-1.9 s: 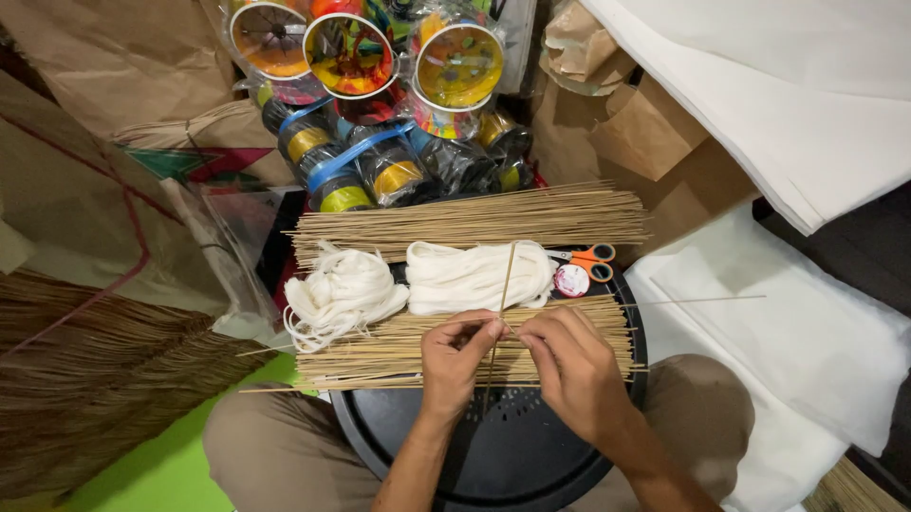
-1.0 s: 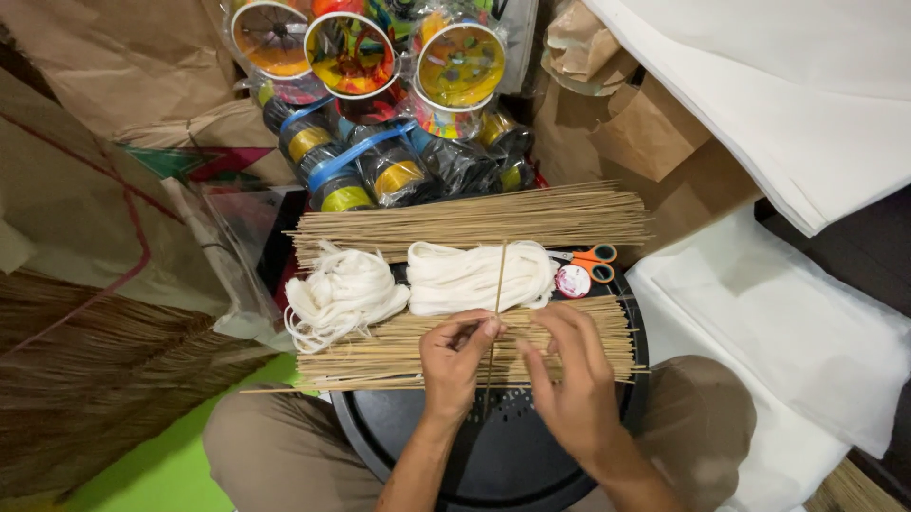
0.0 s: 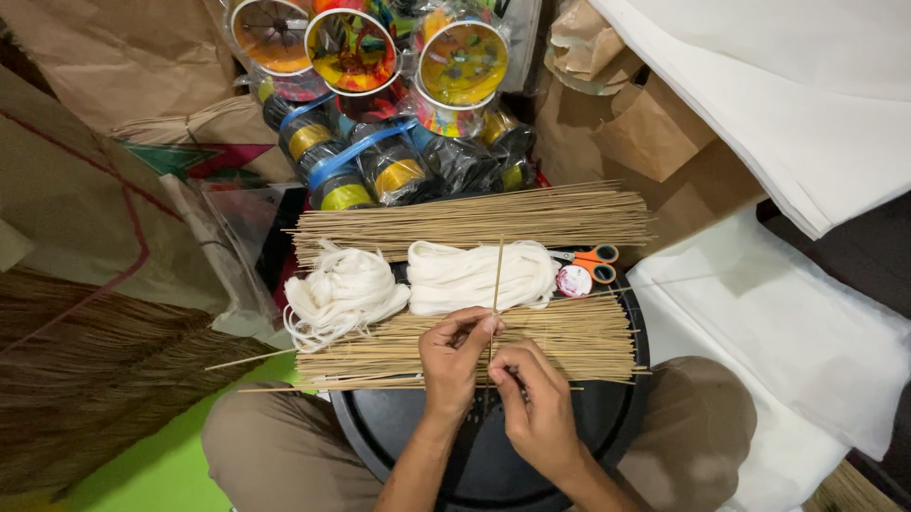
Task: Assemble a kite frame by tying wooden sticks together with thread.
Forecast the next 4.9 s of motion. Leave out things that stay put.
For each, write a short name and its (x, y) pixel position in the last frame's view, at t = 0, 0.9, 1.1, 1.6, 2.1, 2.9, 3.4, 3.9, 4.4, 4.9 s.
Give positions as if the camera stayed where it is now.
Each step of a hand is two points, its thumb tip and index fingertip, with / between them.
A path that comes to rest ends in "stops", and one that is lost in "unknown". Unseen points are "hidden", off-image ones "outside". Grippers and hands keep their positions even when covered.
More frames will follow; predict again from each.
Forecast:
crossed wooden stick kite frame: (494, 320) (479, 273) (478, 271) (482, 270) stops
left hand: (491, 320)/(494, 315) (479, 272)/(476, 262) (479, 269)/(478, 262) (481, 273)/(480, 265) (483, 274)/(484, 268) (493, 281)/(491, 274) stops
right hand: (500, 366)/(493, 376) (496, 276)/(486, 270) (496, 268)/(480, 269) (496, 269)/(487, 271) (495, 278)/(492, 278) (502, 273)/(500, 268) stops

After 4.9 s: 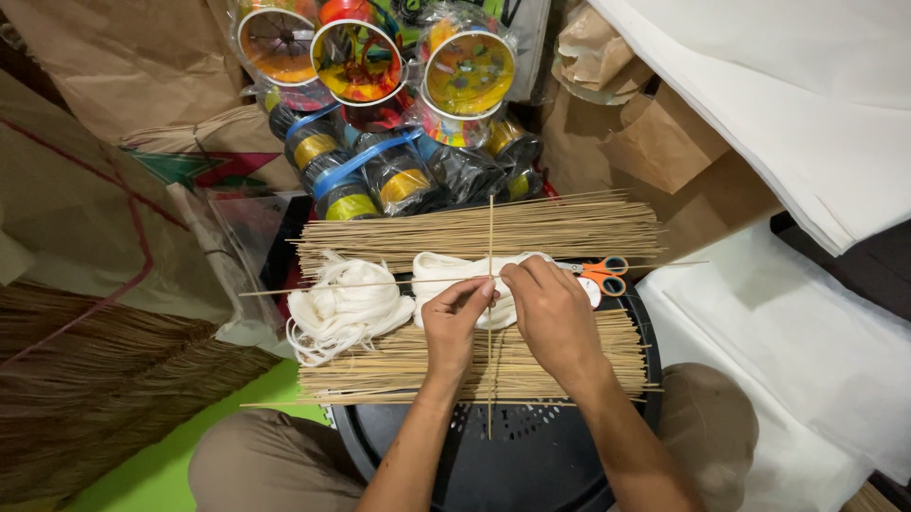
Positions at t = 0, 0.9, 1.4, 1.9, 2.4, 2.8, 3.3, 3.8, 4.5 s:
crossed wooden stick kite frame: (491, 279) (490, 279) (494, 279) (481, 278) (477, 278) (473, 276) stops
left hand: (494, 284)/(491, 279) (490, 286)/(488, 281) (495, 287)/(492, 282) (480, 284)/(481, 280) (477, 284)/(478, 281) (473, 282)/(474, 279) stops
right hand: (506, 277)/(505, 277) (513, 297)/(510, 295) (519, 293)/(509, 297) (546, 296)/(542, 299) (531, 310)/(522, 303) (512, 343)/(501, 324) (539, 327)/(524, 318) (574, 312)/(558, 268) (532, 310)/(523, 300)

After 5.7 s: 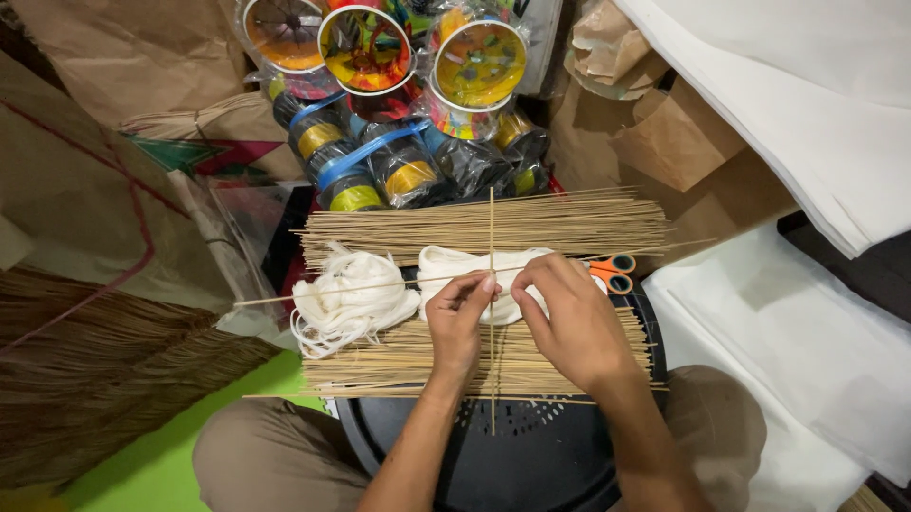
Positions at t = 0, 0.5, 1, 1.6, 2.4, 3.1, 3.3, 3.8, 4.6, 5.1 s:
crossed wooden stick kite frame: (492, 273) (501, 279) (504, 277) (507, 277) (513, 280) (505, 278) (505, 277) (507, 278) (514, 281) (520, 289)
left hand: (492, 281)/(492, 276) (500, 287)/(498, 282) (504, 285)/(504, 280) (507, 284)/(505, 278) (513, 289)/(513, 284) (507, 283)/(505, 276) (507, 283)/(507, 278) (508, 285)/(508, 280) (514, 287)/(513, 280) (521, 296)/(520, 291)
right hand: (518, 292)/(515, 291) (484, 238)/(487, 241) (496, 201)/(484, 184) (521, 275)/(507, 255) (503, 235)/(497, 230) (532, 293)/(517, 279) (515, 286)/(503, 265) (492, 266)/(477, 257) (525, 298)/(517, 295) (515, 286)/(519, 284)

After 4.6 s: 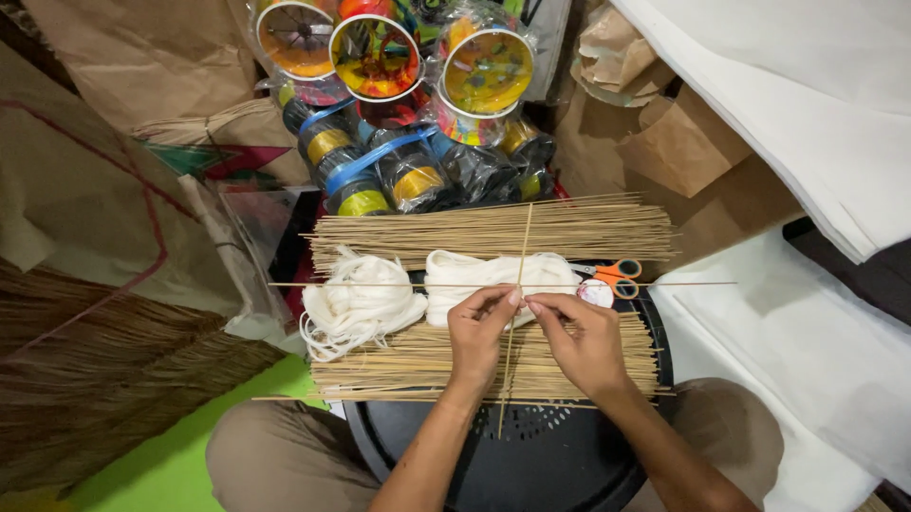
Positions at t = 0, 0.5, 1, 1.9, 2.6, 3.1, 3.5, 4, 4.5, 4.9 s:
right hand: (530, 304)/(522, 301) (520, 292)/(524, 290) (506, 216)/(491, 203) (513, 295)/(491, 265) (531, 289)/(522, 285) (524, 292)/(515, 275) (532, 253)/(511, 261) (539, 247)/(511, 270) (528, 281)/(508, 278) (521, 279)/(517, 271)

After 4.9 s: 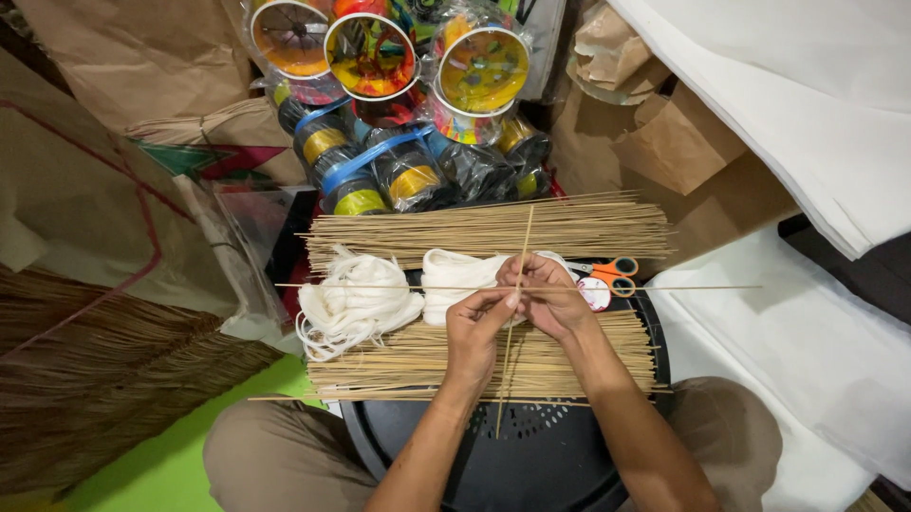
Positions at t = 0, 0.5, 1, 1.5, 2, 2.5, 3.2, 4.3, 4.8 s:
right hand: (517, 278)/(513, 270) (518, 284)/(513, 282) (530, 308)/(522, 304) (544, 319)/(544, 314) (504, 283)/(504, 277) (517, 231)/(488, 213) (523, 301)/(530, 255) (541, 318)/(529, 301) (514, 279)/(511, 242)

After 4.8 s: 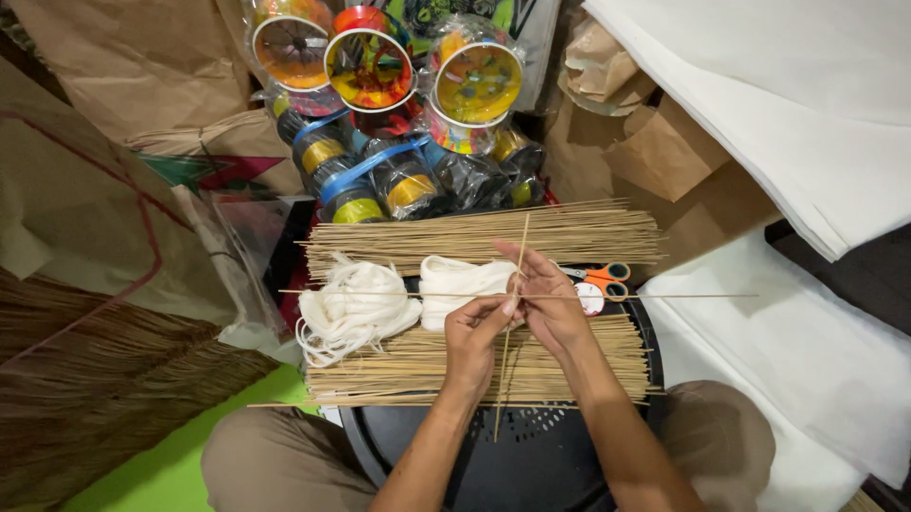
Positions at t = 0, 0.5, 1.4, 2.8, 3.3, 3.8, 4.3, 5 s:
right hand: (513, 288)/(511, 251) (511, 290)/(508, 288) (515, 284)/(514, 287) (520, 287)/(515, 268) (510, 288)/(500, 274) (508, 302)/(497, 298) (503, 307)/(502, 309) (533, 330)/(527, 326)

